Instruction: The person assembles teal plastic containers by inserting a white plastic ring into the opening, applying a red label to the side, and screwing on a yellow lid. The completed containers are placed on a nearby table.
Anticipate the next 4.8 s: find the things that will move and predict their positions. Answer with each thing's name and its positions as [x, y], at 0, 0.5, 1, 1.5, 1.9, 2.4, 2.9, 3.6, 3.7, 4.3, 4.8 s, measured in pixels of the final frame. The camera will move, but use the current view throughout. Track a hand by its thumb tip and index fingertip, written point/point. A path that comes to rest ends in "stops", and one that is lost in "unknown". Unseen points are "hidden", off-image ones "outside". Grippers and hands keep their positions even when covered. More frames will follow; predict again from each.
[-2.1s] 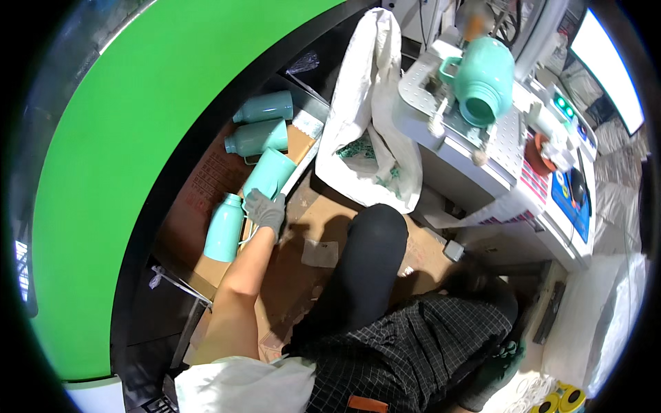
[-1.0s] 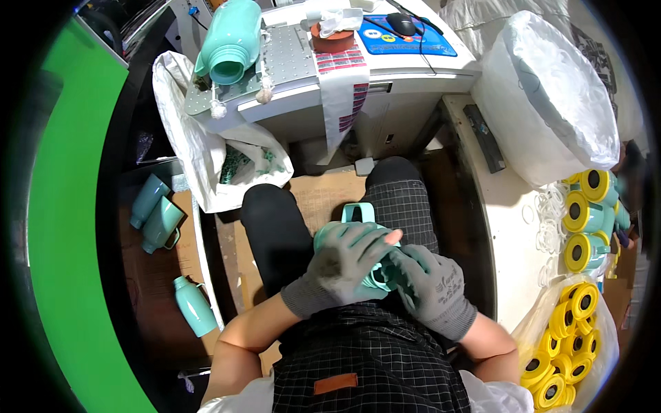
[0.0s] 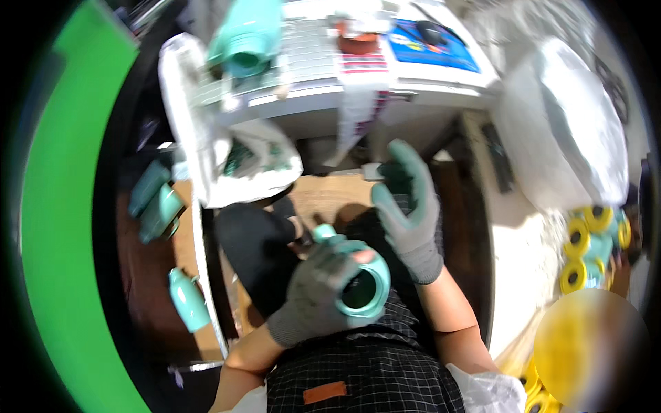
teal plastic container: [353, 277] [380, 276] [371, 290] [362, 294] [359, 297] [365, 291] [371, 296] [413, 308] [413, 303] [461, 238] [455, 239]
white plastic ring: hidden hidden [395, 229] [375, 251] hidden hidden hidden hidden hidden hidden hidden
left hand: [378, 306]/[374, 254] [379, 289]/[372, 225] [391, 281]/[397, 247] [371, 278]/[370, 257] [360, 249]/[363, 228] [364, 272]/[370, 259] [372, 271]/[371, 256] [410, 315]/[418, 265] [410, 270]/[420, 228] [369, 138]/[341, 109] [359, 165]/[352, 155]
right hand: [373, 197]/[393, 156] [526, 238]/[532, 235] [390, 268]/[403, 252] [367, 299]/[379, 272] [360, 288]/[370, 272] [361, 306]/[373, 288] [358, 306]/[370, 287] [455, 319]/[453, 291] [465, 305]/[449, 296] [448, 303]/[495, 270] [437, 305]/[483, 274]

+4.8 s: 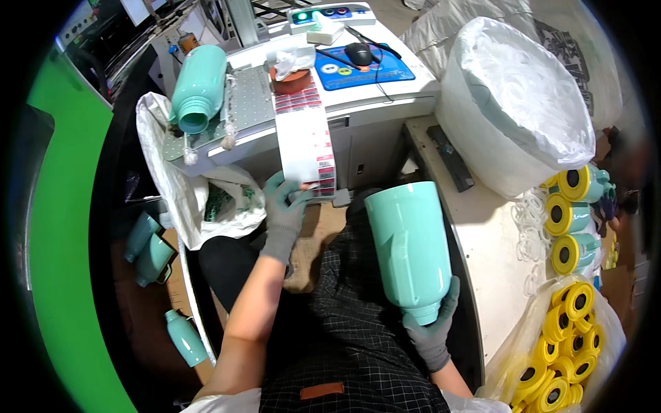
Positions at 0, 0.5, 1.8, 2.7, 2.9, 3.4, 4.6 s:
teal plastic container: [410, 248] [407, 254] [177, 97] [197, 88] stops
teal plastic container: [198, 87] [198, 87] [257, 309] [283, 300] [292, 294] [302, 291] [271, 269]
yellow lid: hidden hidden hidden hidden hidden [540, 311] [472, 279]
red barcode label: [309, 187] [377, 231] hidden hidden hidden hidden hidden
left hand: [309, 194]/[301, 185] [364, 230]/[372, 227] [275, 291]/[257, 260] [245, 281]/[242, 244] [270, 274]/[262, 235] [285, 264]/[284, 228] [214, 237]/[212, 217]
right hand: [405, 315]/[451, 277] [397, 320]/[445, 281] [212, 133]/[192, 94] [399, 233]/[417, 207] [540, 295]/[548, 284] [536, 314]/[539, 313] [494, 286]/[504, 277]

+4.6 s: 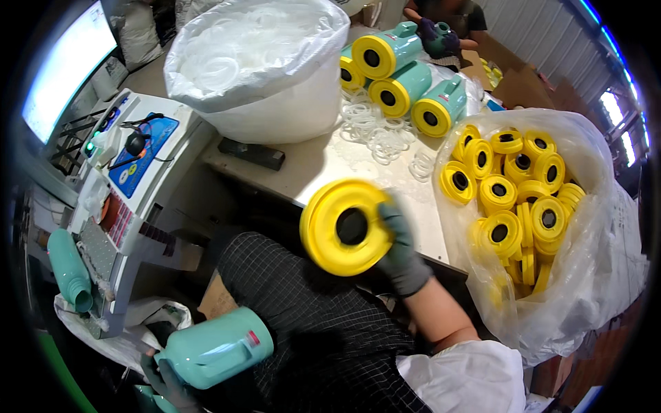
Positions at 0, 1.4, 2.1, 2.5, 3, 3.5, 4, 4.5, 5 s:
teal plastic container: [215, 349] [199, 342] [220, 323] [248, 330] [272, 286] [471, 87] hidden hidden hidden
teal plastic container: [172, 411] [172, 411] [172, 411] [172, 411] [172, 411] [172, 411] [172, 411] [180, 398] outside
yellow lid: [347, 227] [207, 304] [269, 275] [321, 289] [319, 228] [459, 125] hidden hidden hidden
left hand: [158, 361]/[148, 348] [204, 364]/[204, 351] [183, 354]/[189, 343] [183, 353]/[191, 342] [227, 342]/[198, 329] [251, 337]/[209, 309] [188, 387]/[184, 397] [179, 379]/[168, 372] outside
right hand: [373, 213]/[378, 197] [277, 301]/[259, 272] [353, 228]/[267, 207] [388, 185]/[307, 153] [337, 245]/[324, 232] [454, 130]/[459, 119] [319, 202]/[310, 194] [242, 312]/[236, 308] [223, 334]/[212, 324]

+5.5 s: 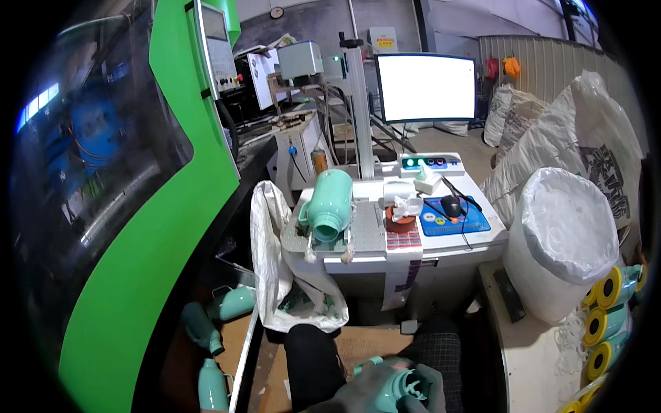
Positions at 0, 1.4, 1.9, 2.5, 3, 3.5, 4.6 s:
teal plastic container: [395, 390] [367, 387] [398, 385] [393, 392] [400, 387] [400, 397] [385, 383]
white plastic ring: hidden hidden hidden hidden hidden [395, 370] [393, 384]
left hand: [398, 404]/[397, 364] outside/[409, 398] [381, 395]/[397, 362] [377, 390]/[396, 362] [392, 385]/[399, 337] [391, 387]/[400, 369] [381, 375]/[386, 365]
right hand: [411, 393]/[423, 365] [378, 329]/[394, 296] [532, 385]/[539, 380] unknown

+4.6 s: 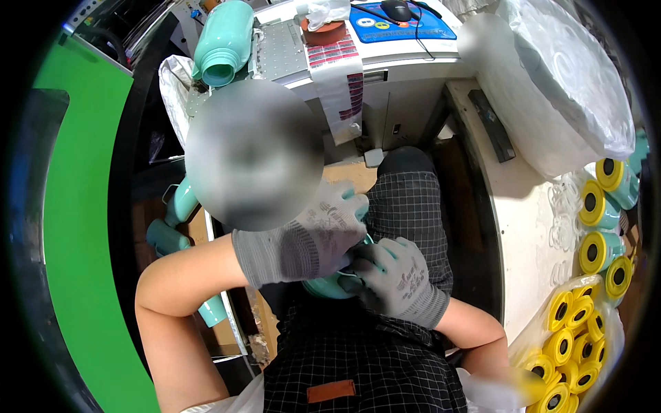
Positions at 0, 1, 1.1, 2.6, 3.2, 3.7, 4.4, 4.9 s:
teal plastic container: [224, 41] [224, 41] [224, 41] [224, 41] [224, 41] [224, 41] [224, 41] [205, 44]
teal plastic container: [336, 274] [380, 270] [388, 277] [449, 208] [445, 207] [442, 210] [436, 213] [440, 140]
red barcode label: hidden hidden hidden [361, 135] [353, 140] [374, 156] [407, 183] hidden
strip of red labels: [339, 91] [339, 91] [339, 91] [352, 102] [345, 107] [341, 94] stops
left hand: [338, 249]/[341, 233] [366, 271]/[357, 224] [374, 276]/[367, 229] [359, 148]/[335, 117] [350, 140]/[343, 127] [334, 166]/[328, 159] [389, 186]/[383, 186] [224, 90]/[226, 63]
right hand: [352, 284]/[351, 270] [418, 290]/[444, 260] [427, 290]/[444, 263] [445, 279]/[492, 250] [442, 278]/[490, 249] [440, 280]/[486, 252] [426, 285]/[479, 249] [476, 221]/[508, 179]

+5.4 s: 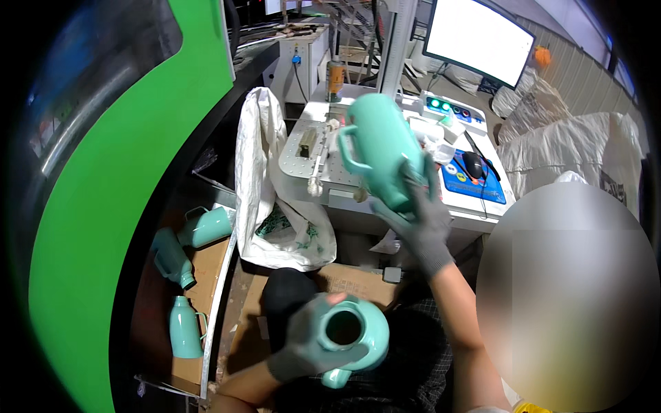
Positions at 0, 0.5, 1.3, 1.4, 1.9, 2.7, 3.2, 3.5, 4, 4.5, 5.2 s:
teal plastic container: [353, 336] [358, 348] [390, 359] [392, 358] [358, 328] [408, 346] [427, 346] [492, 383] hidden hidden hidden
teal plastic container: [384, 150] [364, 120] [350, 124] stops
yellow lid: hidden hidden outside outside [443, 354] [463, 343] [469, 334] hidden hidden hidden hidden
red barcode label: hidden hidden hidden hidden [357, 352] [404, 337] [436, 363] hidden hidden hidden hidden
left hand: [363, 348]/[342, 295] [359, 349]/[349, 306] [367, 323]/[370, 289] [374, 320]/[378, 289] [322, 281]/[319, 260] [322, 320]/[329, 314] [331, 325]/[334, 315] [411, 376]/[412, 328] [376, 334]/[376, 308] [218, 263]/[197, 257] [230, 256]/[225, 248]
right hand: [380, 209]/[406, 161] [342, 162]/[342, 129] outside outside/[516, 412] [468, 357]/[465, 349] [449, 364]/[471, 337] [479, 347]/[468, 336] [523, 360]/[518, 347] [561, 331]/[560, 322] [425, 319]/[424, 310] [379, 338]/[377, 333]

